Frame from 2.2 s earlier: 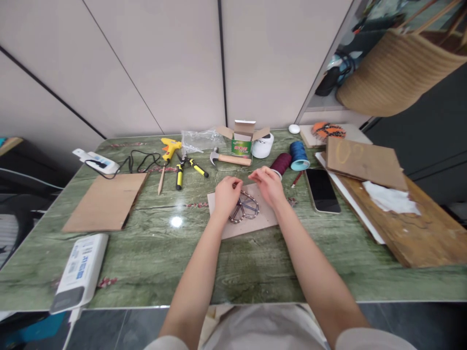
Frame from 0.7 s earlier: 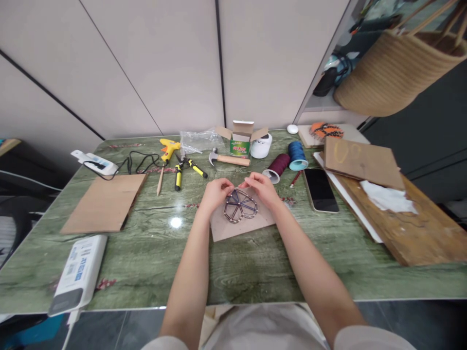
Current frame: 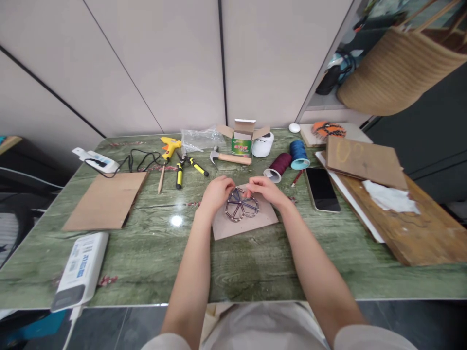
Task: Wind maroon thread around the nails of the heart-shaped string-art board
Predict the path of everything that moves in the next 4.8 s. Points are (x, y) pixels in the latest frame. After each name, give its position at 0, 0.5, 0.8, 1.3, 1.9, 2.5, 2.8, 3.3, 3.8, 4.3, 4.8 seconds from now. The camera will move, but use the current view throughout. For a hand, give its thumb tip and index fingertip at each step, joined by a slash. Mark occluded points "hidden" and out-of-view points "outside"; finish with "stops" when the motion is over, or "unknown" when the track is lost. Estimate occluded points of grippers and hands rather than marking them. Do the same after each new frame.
left hand: (232, 187)/(235, 189) (238, 188)/(240, 189) (238, 186)/(240, 188) (236, 183)/(238, 183) stops
right hand: (246, 186)/(251, 194) (249, 187)/(255, 195) (249, 188)/(255, 195) (255, 190)/(258, 196) (259, 179)/(267, 188) (258, 184)/(265, 191) (256, 187)/(262, 193) (255, 188)/(263, 194) (256, 186)/(264, 191) (254, 187)/(263, 193) (260, 171)/(266, 180)

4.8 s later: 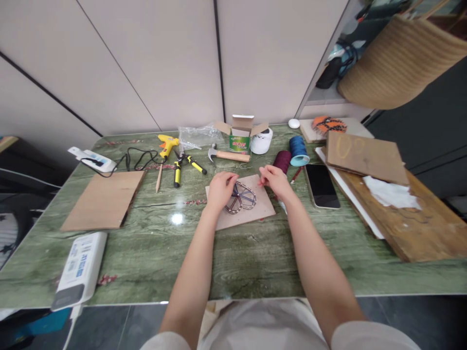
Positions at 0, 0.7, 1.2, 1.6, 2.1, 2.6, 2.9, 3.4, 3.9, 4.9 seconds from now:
left hand: (236, 177)/(239, 178) (244, 183)/(245, 171) (245, 185)/(248, 181) (243, 186)/(247, 186) (245, 186)/(247, 185) (246, 187)/(244, 188) (247, 186)/(246, 186) (247, 187)/(245, 188) (248, 183)/(247, 183) (248, 174)/(248, 176)
right hand: (258, 168)/(265, 177) (253, 167)/(255, 176) (257, 164)/(257, 173) stops

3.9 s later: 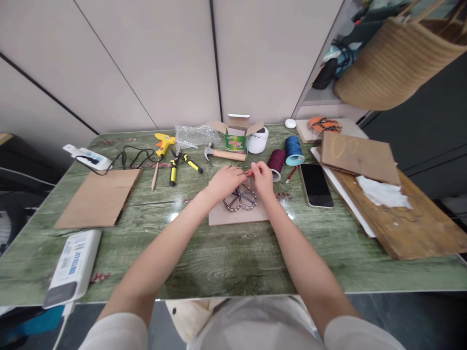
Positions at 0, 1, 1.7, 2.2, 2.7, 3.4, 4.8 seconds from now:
left hand: (243, 182)/(242, 182) (243, 173)/(243, 175) (235, 179)/(235, 181) (244, 186)/(240, 186) (247, 190)/(245, 190) (246, 191)/(247, 190) (244, 172)/(244, 173)
right hand: (253, 163)/(253, 172) (256, 162)/(253, 171) (256, 162)/(255, 172) (254, 164)/(256, 176) (249, 173)/(255, 182) (252, 176)/(259, 183) (251, 169)/(255, 177)

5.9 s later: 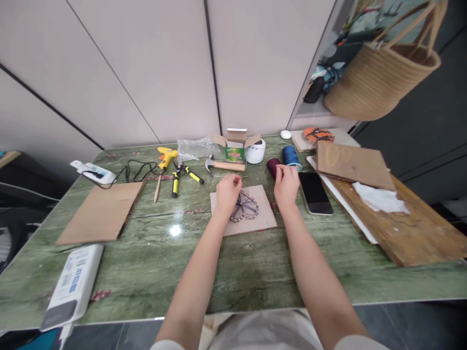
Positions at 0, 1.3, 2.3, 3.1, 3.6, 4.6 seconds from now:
maroon thread spool: (274, 167) (281, 178) stops
left hand: (239, 181)/(241, 179) (232, 186)/(234, 185) (234, 195)/(236, 196) (235, 196)/(233, 192) (224, 196)/(228, 196) (238, 189)/(239, 185)
right hand: (278, 169)/(275, 167) (270, 165)/(257, 180) (262, 172)/(258, 191) (257, 173)/(258, 190) (260, 171)/(259, 186) (263, 168)/(260, 183)

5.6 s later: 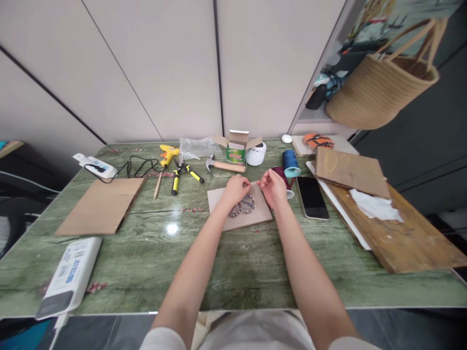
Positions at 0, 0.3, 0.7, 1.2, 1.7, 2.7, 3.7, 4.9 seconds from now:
maroon thread spool: (282, 180) (282, 180) (282, 180) (282, 180) (282, 180) (282, 180) (282, 180) (292, 183)
left hand: (249, 186)/(251, 187) (243, 182)/(245, 183) (235, 181)/(237, 183) (230, 181)/(232, 183) (232, 187)/(234, 189) (236, 192)/(235, 191) (244, 192)/(243, 188) (249, 187)/(245, 186)
right hand: (269, 169)/(266, 176) (260, 172)/(260, 177) (254, 175)/(253, 178) (262, 173)/(262, 171) (254, 179)/(251, 181) (254, 191)/(255, 194) (258, 189)/(259, 193) (270, 174)/(268, 173)

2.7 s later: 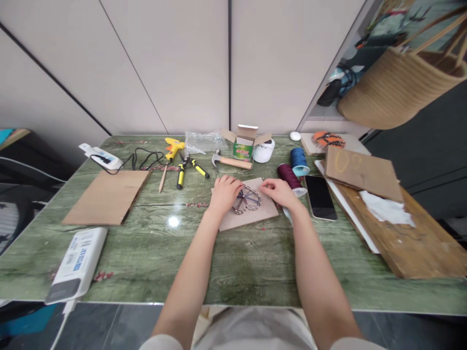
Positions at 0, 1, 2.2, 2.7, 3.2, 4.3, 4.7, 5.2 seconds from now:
maroon thread spool: (290, 179) (290, 179) (301, 181) (296, 178) (288, 176) stops
left hand: (243, 188)/(242, 188) (251, 189)/(249, 184) (256, 184)/(252, 182) (244, 176)/(243, 179) (238, 178)/(239, 178) (240, 186)/(239, 187) (240, 188)/(242, 186) (239, 188)/(243, 185)
right hand: (261, 188)/(261, 191) (264, 186)/(266, 190) (279, 171)/(276, 170) (270, 172)/(269, 170) (258, 177)/(254, 176) (262, 180)/(256, 172) (260, 182)/(253, 175) (261, 185)/(254, 179)

